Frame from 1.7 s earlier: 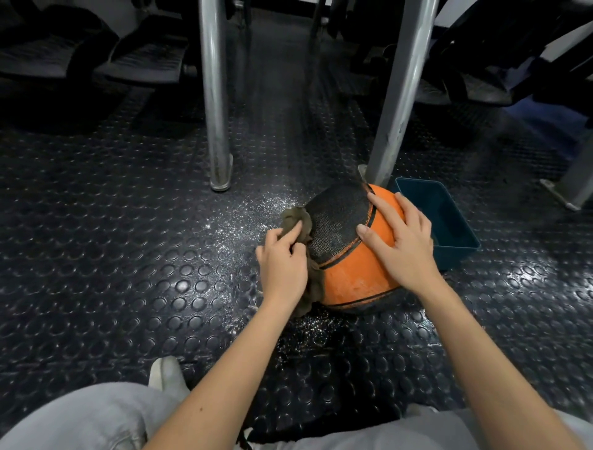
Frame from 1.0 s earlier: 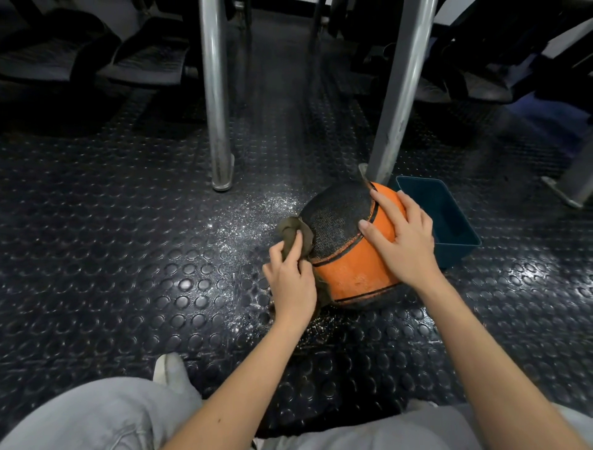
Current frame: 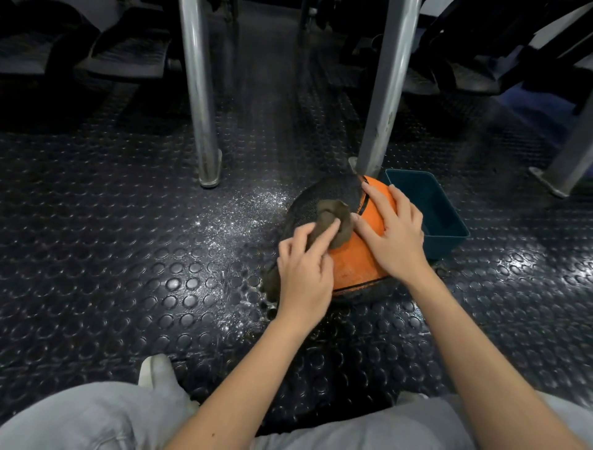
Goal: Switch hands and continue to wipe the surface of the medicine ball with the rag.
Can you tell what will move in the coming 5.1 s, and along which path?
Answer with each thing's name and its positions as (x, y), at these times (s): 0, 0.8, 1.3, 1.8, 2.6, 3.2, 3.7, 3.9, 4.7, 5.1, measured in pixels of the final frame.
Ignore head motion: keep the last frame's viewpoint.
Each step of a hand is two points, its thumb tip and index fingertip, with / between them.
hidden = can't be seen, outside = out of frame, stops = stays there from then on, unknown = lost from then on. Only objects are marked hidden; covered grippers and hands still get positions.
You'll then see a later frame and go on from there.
olive-brown rag: (320, 234) (311, 218) (313, 222) (311, 225) (306, 232) (285, 242) (287, 253) (300, 221) (305, 238) (316, 213)
left hand: (326, 244)/(338, 217) (313, 230)/(317, 202) (315, 213)/(317, 200) (294, 224)/(308, 209) (282, 241)/(304, 218) (258, 245)/(282, 222) (272, 242)/(278, 229) (278, 210)/(293, 193) (273, 243)/(294, 222) (296, 226)/(318, 198)

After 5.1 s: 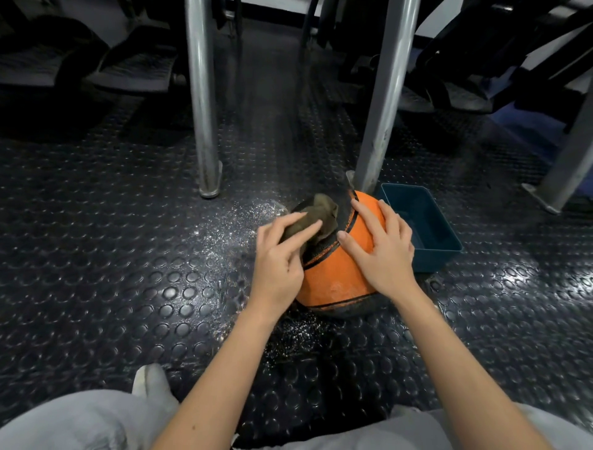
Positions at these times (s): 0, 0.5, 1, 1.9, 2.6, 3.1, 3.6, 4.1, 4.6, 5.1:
olive-brown rag: (312, 225) (287, 223) (284, 263) (311, 250) (277, 263) (309, 257) (317, 233) (302, 237) (327, 216) (346, 217)
left hand: (293, 238)/(314, 211) (272, 219)/(277, 193) (271, 245)/(281, 231) (292, 243)/(310, 224) (266, 249)/(275, 239) (305, 245)/(300, 218) (324, 229)/(324, 201) (302, 235)/(310, 214) (317, 228)/(333, 204) (330, 236)/(350, 214)
right hand: (338, 230)/(351, 199) (339, 228)/(354, 198) (339, 232)/(351, 198) (335, 232)/(348, 198) (341, 233)/(351, 199) (332, 232)/(347, 200) (336, 231)/(352, 198) (332, 223)/(331, 192) (362, 216)/(362, 194) (367, 215)/(363, 193)

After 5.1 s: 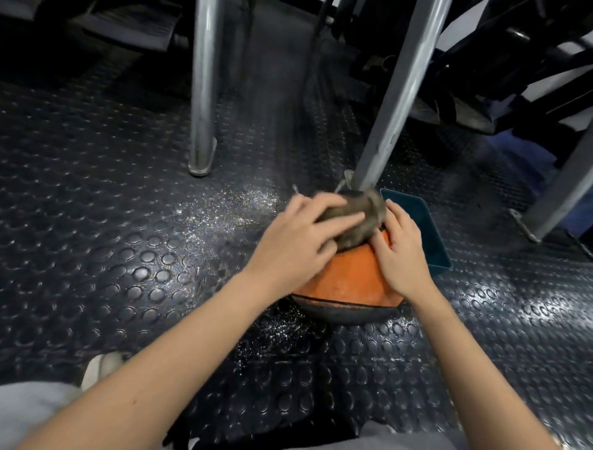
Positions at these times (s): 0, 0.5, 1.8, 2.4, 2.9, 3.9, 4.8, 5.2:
orange and black medicine ball: (347, 260) (336, 255) (339, 258) (340, 257) (337, 257) (340, 253) (335, 255) (328, 256)
olive-brown rag: (348, 220) (277, 234) (309, 204) (330, 227) (304, 220) (312, 245) (317, 235) (274, 217)
left hand: (329, 238)/(353, 217) (269, 233)/(287, 212) (297, 212)/(319, 187) (316, 234)/(338, 218) (292, 224)/(316, 204) (292, 262)/(321, 247) (294, 245)/(322, 228) (264, 220)/(281, 198)
right hand: (370, 221)/(367, 196) (335, 222)/(343, 194) (361, 229)/(363, 200) (349, 231)/(352, 200) (354, 232)/(355, 201) (355, 225)/(358, 194) (338, 241)/(342, 201) (332, 250)/(336, 206)

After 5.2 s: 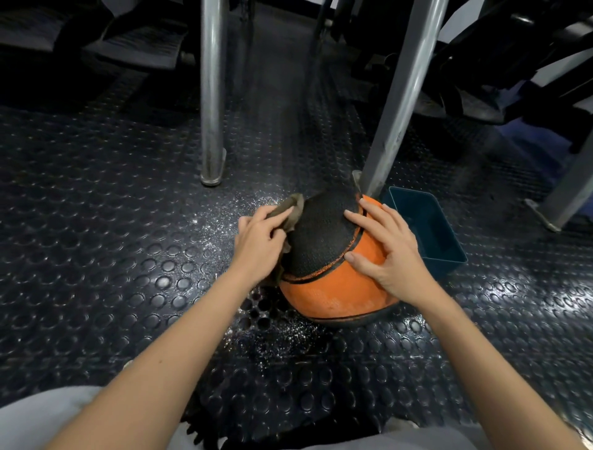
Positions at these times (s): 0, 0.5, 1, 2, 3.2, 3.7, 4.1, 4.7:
olive-brown rag: (286, 222) (340, 232) (326, 226) (329, 256) (311, 206) (312, 210) (341, 230) (320, 258)
left hand: (277, 225)/(292, 203) (328, 242)/(355, 224) (315, 229)/(342, 216) (323, 263)/(343, 261) (309, 195)/(328, 187) (315, 189)/(330, 180) (328, 233)/(350, 225) (309, 270)/(328, 266)
right hand: (345, 251)/(347, 207) (336, 270)/(360, 193) (328, 278)/(343, 195) (350, 268)/(364, 193) (341, 279)/(351, 197) (342, 282)/(347, 199) (351, 269)/(360, 194) (362, 263)/(372, 192)

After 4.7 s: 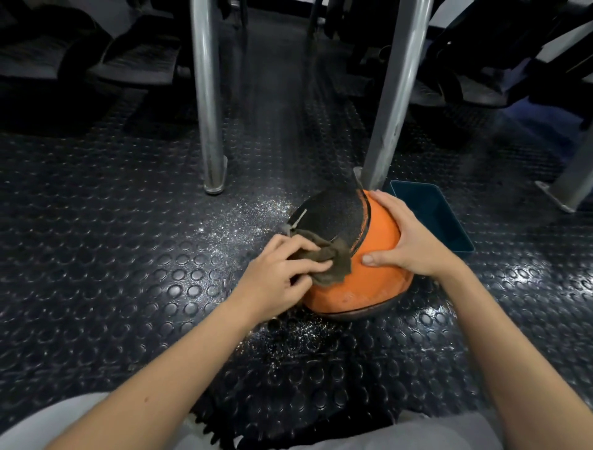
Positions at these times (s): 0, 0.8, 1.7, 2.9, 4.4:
orange and black medicine ball: (350, 254) (350, 254) (366, 285) (354, 295) (343, 295)
olive-brown rag: (321, 258) (284, 263) (337, 238) (347, 244) (290, 262)
left hand: (310, 271)/(329, 265) (277, 244)/(286, 224) (336, 244)/(349, 224) (352, 236)/(368, 223) (291, 225)/(303, 222)
right hand: (361, 261)/(368, 189) (368, 268)/(374, 197) (394, 240)/(385, 218) (382, 242)/(375, 216) (359, 247)/(353, 219)

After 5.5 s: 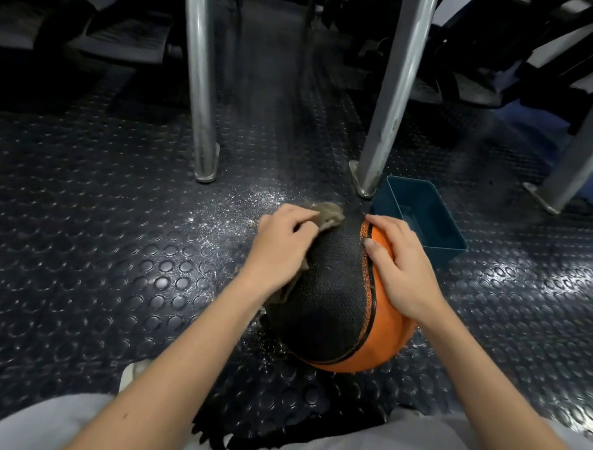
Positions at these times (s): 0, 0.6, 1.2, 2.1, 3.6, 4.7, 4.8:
orange and black medicine ball: (341, 293) (334, 294) (333, 297) (328, 298) (336, 304) (338, 290) (340, 291)
olive-brown rag: (308, 238) (322, 237) (306, 245) (268, 250) (317, 253) (271, 261) (274, 261)
left hand: (313, 214)/(327, 214) (326, 222)/(340, 218) (320, 214)/(329, 213) (284, 215)/(285, 236) (334, 223)/(345, 233) (279, 220)/(282, 242) (281, 221)/(286, 240)
right hand: (371, 237)/(360, 210) (357, 240)/(349, 211) (352, 244)/(345, 213) (359, 237)/(350, 213) (369, 246)/(360, 223) (382, 230)/(363, 214) (384, 234)/(362, 215)

